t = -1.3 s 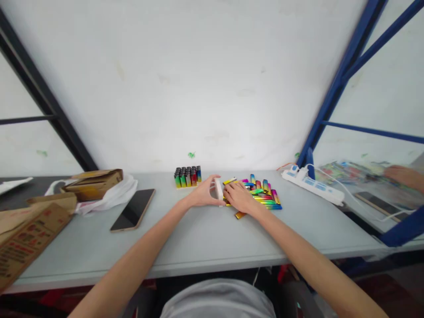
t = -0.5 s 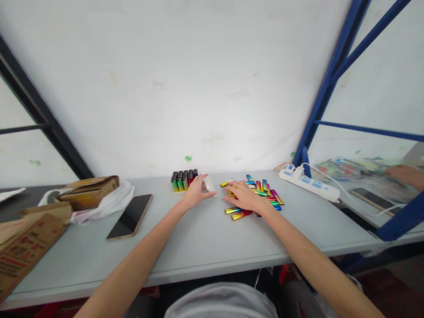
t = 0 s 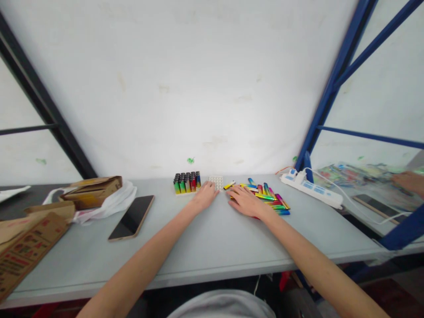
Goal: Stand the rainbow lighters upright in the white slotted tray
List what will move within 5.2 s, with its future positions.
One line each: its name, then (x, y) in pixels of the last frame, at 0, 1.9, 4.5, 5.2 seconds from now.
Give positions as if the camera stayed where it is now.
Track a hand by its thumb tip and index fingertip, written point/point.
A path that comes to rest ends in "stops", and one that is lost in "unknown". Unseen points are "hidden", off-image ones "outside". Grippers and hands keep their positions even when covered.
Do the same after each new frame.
white slotted tray: (187, 193) (203, 203) (225, 196) (225, 197)
bunch of rainbow lighters: (187, 182) (205, 192) (235, 197) (237, 196)
left hand: (219, 190)/(218, 188) (201, 207)/(200, 182) (235, 211)/(224, 178) (235, 212)/(226, 181)
right hand: (231, 201)/(227, 196) (216, 194)/(216, 179) (228, 188)/(224, 189) (227, 190)/(225, 190)

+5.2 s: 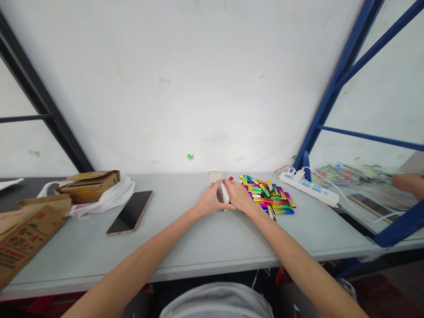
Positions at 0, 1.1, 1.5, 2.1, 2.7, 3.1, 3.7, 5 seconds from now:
white slotted tray: (216, 177) (216, 177) (216, 177) (216, 177) (216, 177) (216, 177) (212, 185) (215, 203)
white slotted tray: (224, 193) (219, 192) (218, 192) (192, 186) (194, 178) stops
green and gold lighter: hidden hidden hidden hidden hidden hidden (246, 175) (225, 183)
left hand: (233, 209)/(225, 179) (227, 208)/(222, 180) (224, 207)/(220, 179) (194, 195)/(191, 184) (193, 182)/(193, 173) (196, 184)/(194, 176) (213, 194)/(209, 194) (209, 216)/(206, 199)
right hand: (226, 187)/(224, 187) (227, 190)/(223, 190) (224, 193)/(224, 194) (231, 183)/(229, 183) (254, 168)/(251, 167) (260, 169)/(254, 167) (243, 174)/(246, 172) (216, 180)/(226, 190)

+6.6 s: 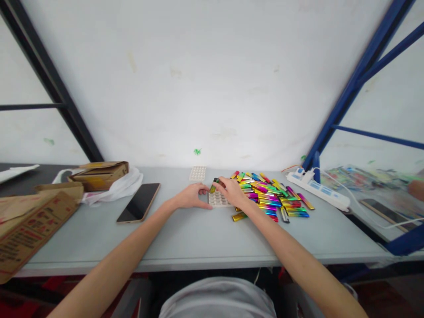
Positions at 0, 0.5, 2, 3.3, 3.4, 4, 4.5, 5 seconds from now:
green and gold lighter: hidden (236, 179) (234, 179) (222, 185) (219, 190) (212, 188) stops
right hand: (213, 184)/(216, 190) (232, 180)/(231, 179) (225, 174)/(230, 186) (216, 182)/(221, 190) (213, 184)/(222, 194) (207, 190)/(213, 190) (245, 181)/(240, 179) (238, 177)/(235, 175)

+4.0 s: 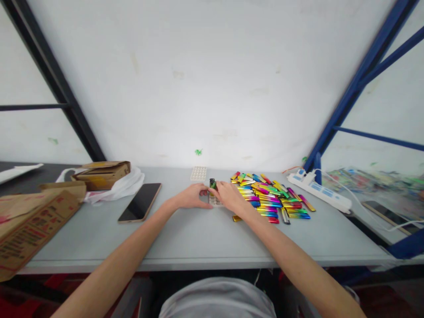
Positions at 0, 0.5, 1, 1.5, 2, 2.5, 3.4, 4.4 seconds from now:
green and gold lighter: hidden hidden (240, 177) (235, 181) (231, 184) (229, 187) (220, 193) (213, 192)
right hand: (208, 191)/(214, 191) (246, 182)/(241, 180) (239, 178)/(236, 176) (231, 173)/(232, 183) (221, 180)/(230, 191) (221, 184)/(232, 192) (215, 188)/(221, 196) (239, 180)/(235, 180)

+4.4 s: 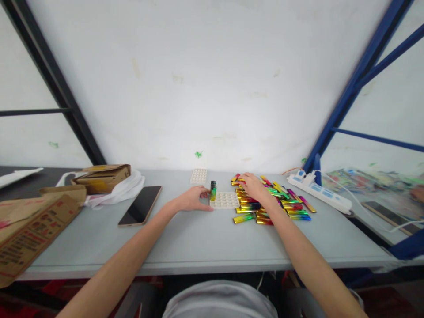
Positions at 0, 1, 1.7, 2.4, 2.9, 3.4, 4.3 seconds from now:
gold rainbow lighter: (237, 182) (232, 183) (229, 190) (230, 188) (231, 188) (224, 185) (212, 198)
right hand: (239, 182)/(236, 182) (229, 177)/(233, 181) (224, 179)/(222, 185) (226, 179)/(234, 193) (228, 179)/(233, 193) (219, 184)/(220, 189) (225, 184)/(226, 189)

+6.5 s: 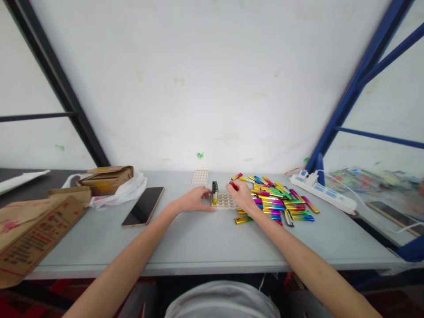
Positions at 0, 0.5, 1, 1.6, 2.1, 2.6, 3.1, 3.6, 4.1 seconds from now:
red and gold lighter: (235, 186) (226, 187) (216, 200) stops
pink and gold lighter: hidden hidden hidden hidden hidden (244, 184) (235, 179) (238, 184) (236, 177)
right hand: (226, 184)/(234, 193) (221, 185)/(225, 194) (214, 198)/(219, 203) (213, 200)/(218, 199) (241, 178)/(238, 179) (244, 184)/(245, 183) (233, 177)/(231, 179) (233, 174)/(233, 184) (232, 176)/(242, 187)

